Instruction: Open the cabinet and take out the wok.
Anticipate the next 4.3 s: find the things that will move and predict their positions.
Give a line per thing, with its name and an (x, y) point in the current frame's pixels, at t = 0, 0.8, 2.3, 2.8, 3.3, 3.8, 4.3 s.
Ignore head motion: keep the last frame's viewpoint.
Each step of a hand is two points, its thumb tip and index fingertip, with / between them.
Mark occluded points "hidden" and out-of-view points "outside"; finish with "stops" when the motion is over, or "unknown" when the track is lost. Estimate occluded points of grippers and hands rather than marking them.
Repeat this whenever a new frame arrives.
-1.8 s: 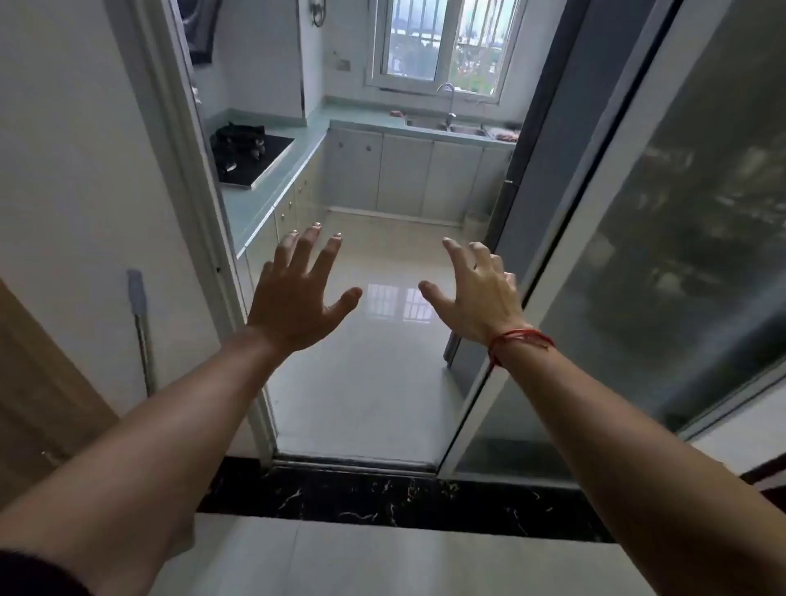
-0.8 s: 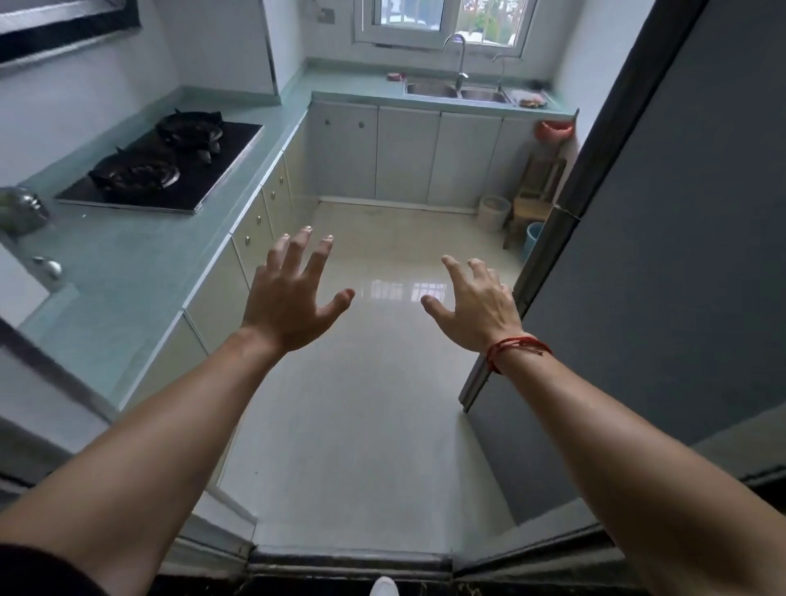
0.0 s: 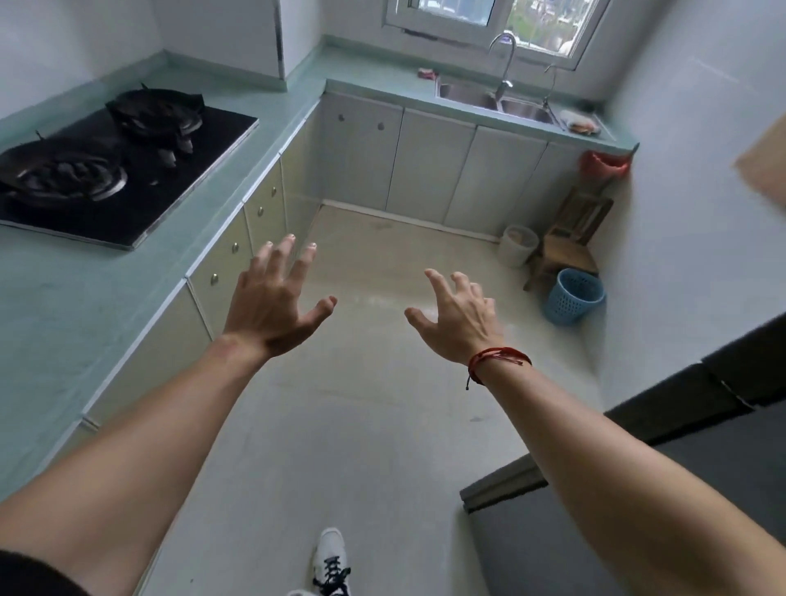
pale green cabinet door: (157, 359) (157, 359) (157, 359) (180, 354) (187, 359) (223, 362) (267, 342)
left hand: (331, 299)/(309, 253) (202, 224)/(154, 214) (102, 392)/(55, 401) (99, 395)/(61, 396) (95, 397)/(59, 398) (103, 394)/(59, 392) (105, 393)/(58, 390)
right hand: (410, 307)/(431, 266) (254, 205)/(246, 171) (136, 370)/(138, 359) (102, 381)/(98, 376) (122, 385)/(120, 380) (222, 370)/(217, 362) (286, 317)/(280, 305)

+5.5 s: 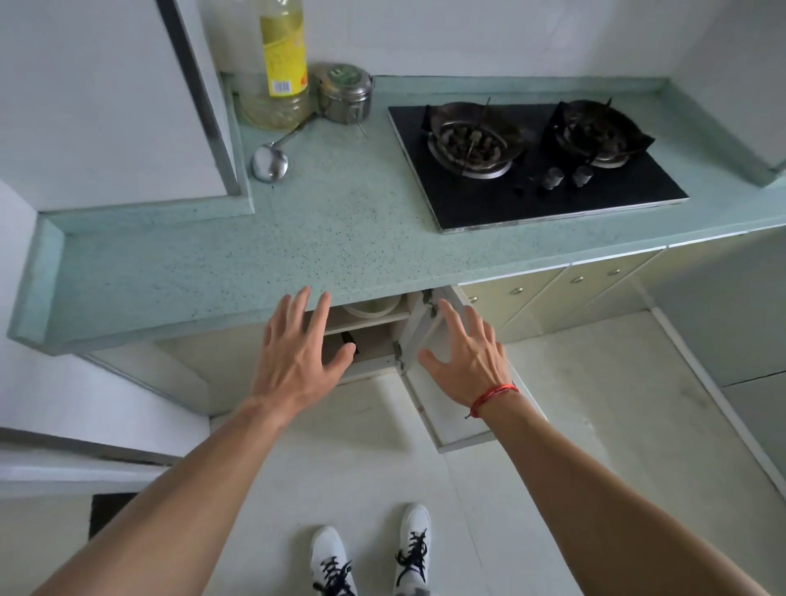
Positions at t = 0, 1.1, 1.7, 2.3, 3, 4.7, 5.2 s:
black wok with long handle: (349, 340) (349, 340) (349, 340) (357, 359) (359, 378) (369, 399) (376, 407)
left hand: (351, 343)/(323, 298) (357, 373)/(340, 358) (339, 339)/(332, 335) (348, 340)/(350, 340) (366, 379)/(369, 377) unknown
right hand: (421, 348)/(444, 298) (370, 373)/(381, 348) (341, 347)/(352, 328) (348, 360)/(359, 350) (369, 389)/(366, 391) (407, 439)/(413, 441) (429, 461)/(433, 463)

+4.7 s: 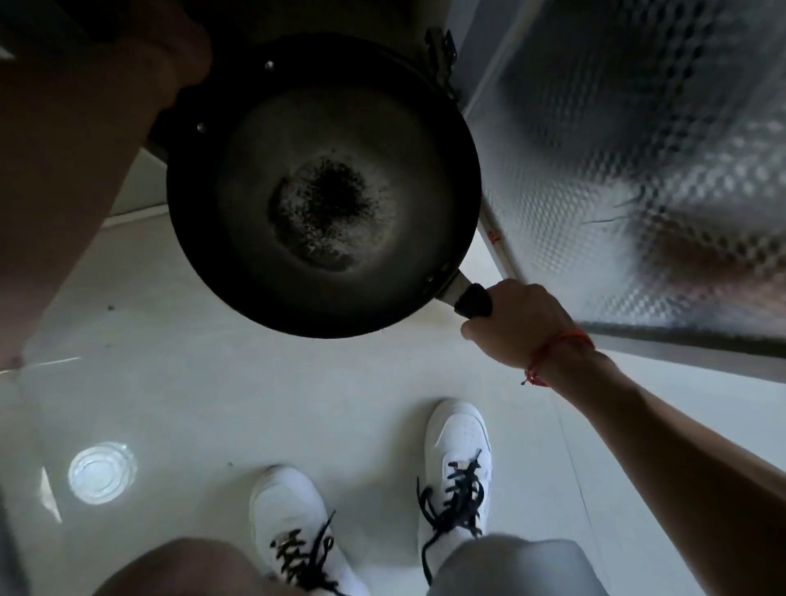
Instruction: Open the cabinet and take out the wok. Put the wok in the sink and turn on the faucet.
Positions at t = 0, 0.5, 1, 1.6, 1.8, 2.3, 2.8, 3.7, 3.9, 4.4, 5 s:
pale green cabinet door: (639, 172) (639, 172) (639, 172) (639, 172) (639, 172) hidden hidden outside outside outside hidden
black wok with long handle: (324, 187) (332, 206) hidden hidden hidden hidden hidden hidden hidden hidden hidden
right hand: (469, 320)/(484, 323) (587, 439)/(609, 451) unknown

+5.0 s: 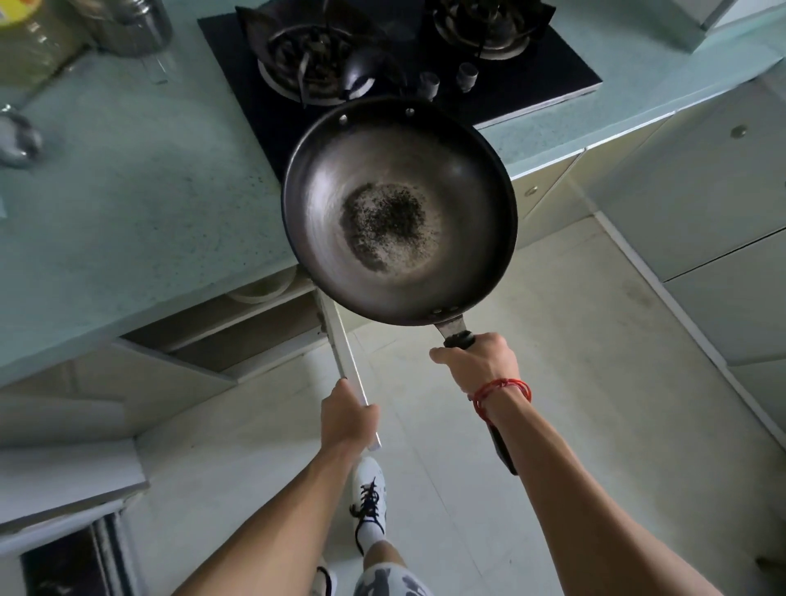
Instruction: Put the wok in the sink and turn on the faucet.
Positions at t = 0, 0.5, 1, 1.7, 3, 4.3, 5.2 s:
pale green cabinet door: (344, 356) (279, 366) (223, 374) (204, 350) (183, 354) (183, 354) hidden
black wok with long handle: (399, 211) (288, 214) (240, 200) (230, 195) (276, 227) (598, 317) outside
left hand: (366, 408)/(357, 402) (246, 423)/(254, 414) (146, 409)/(161, 350) (114, 358)/(126, 283) (84, 186)/(90, 193) (486, 153)/(490, 164) outside
right hand: (435, 354)/(453, 367) (352, 364)/(375, 375) (317, 347)/(339, 359) (310, 334)/(333, 345) (382, 345)/(409, 346) outside outside

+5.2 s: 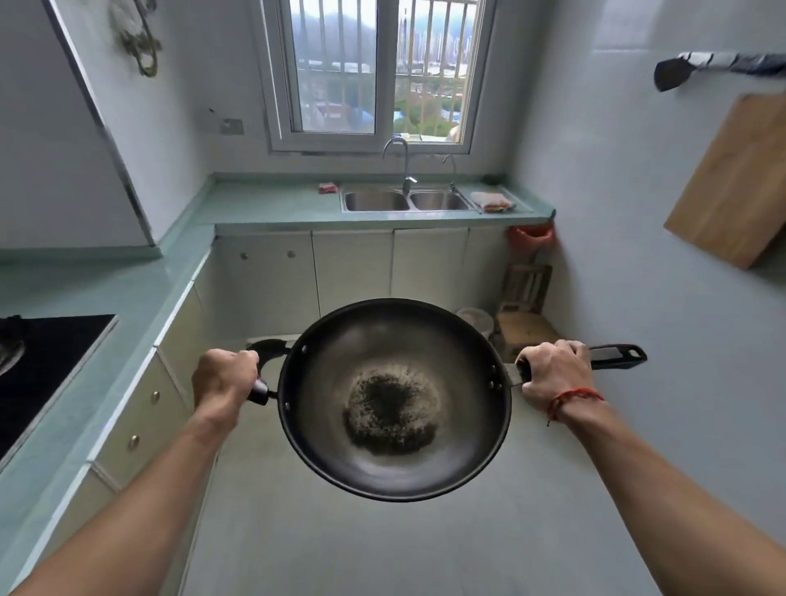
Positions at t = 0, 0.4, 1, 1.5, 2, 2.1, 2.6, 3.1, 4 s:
black wok with long handle: (394, 399) (423, 363) (398, 280) (400, 241) (398, 214) (394, 210) (382, 190) (383, 188) (375, 200)
left hand: (251, 363)/(266, 379) (300, 329)/(313, 343) (314, 255)/(321, 267) (335, 218)/(342, 226) (342, 194)/(349, 199) (339, 191)/(347, 197) (334, 172)/(339, 178) (340, 169)/(344, 175) (338, 185)/(340, 189)
right hand: (531, 375)/(521, 369) (547, 343)/(534, 334) (483, 266)/(478, 263) (470, 231)/(466, 229) (455, 203)/(452, 202) (449, 200)/(447, 200) (432, 184)/(430, 184) (427, 179)/(425, 181) (414, 189)/(412, 191)

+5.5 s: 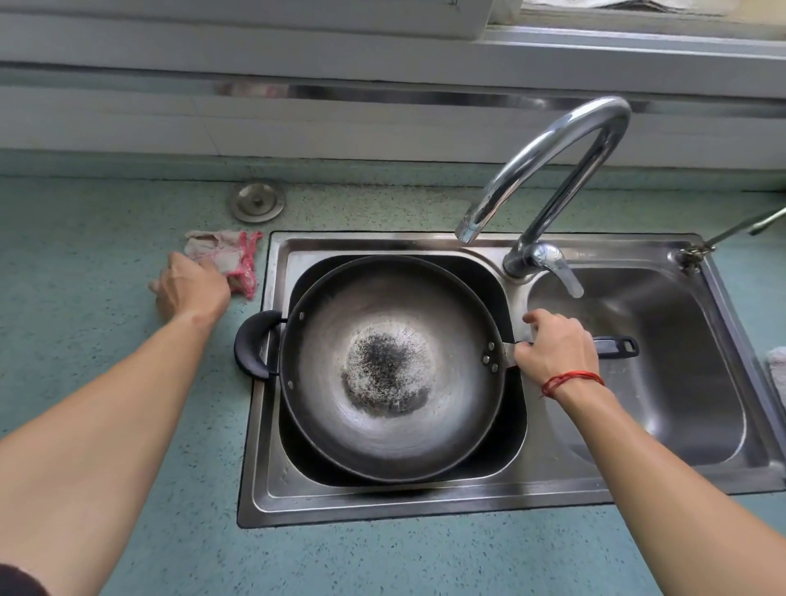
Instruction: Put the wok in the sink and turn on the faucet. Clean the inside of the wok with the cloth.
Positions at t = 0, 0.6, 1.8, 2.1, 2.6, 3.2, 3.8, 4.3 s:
white cloth with pink trim: (226, 259) (249, 255) (331, 342) (336, 345) (399, 368) (401, 385) (381, 379) (361, 327)
left hand: (203, 259)/(181, 266) (228, 256)/(224, 239) (331, 353)/(321, 329) (337, 356)/(321, 330) (388, 386)/(383, 351) (272, 330)/(266, 321) (262, 316)/(262, 317) (264, 318)/(260, 329)
right hand: (528, 343)/(528, 316) (519, 327)/(524, 308) (556, 274)/(547, 276) (545, 278)/(534, 287) (396, 359)/(378, 366) (400, 378)/(401, 371) (379, 411)/(376, 400) (371, 358)/(357, 338)

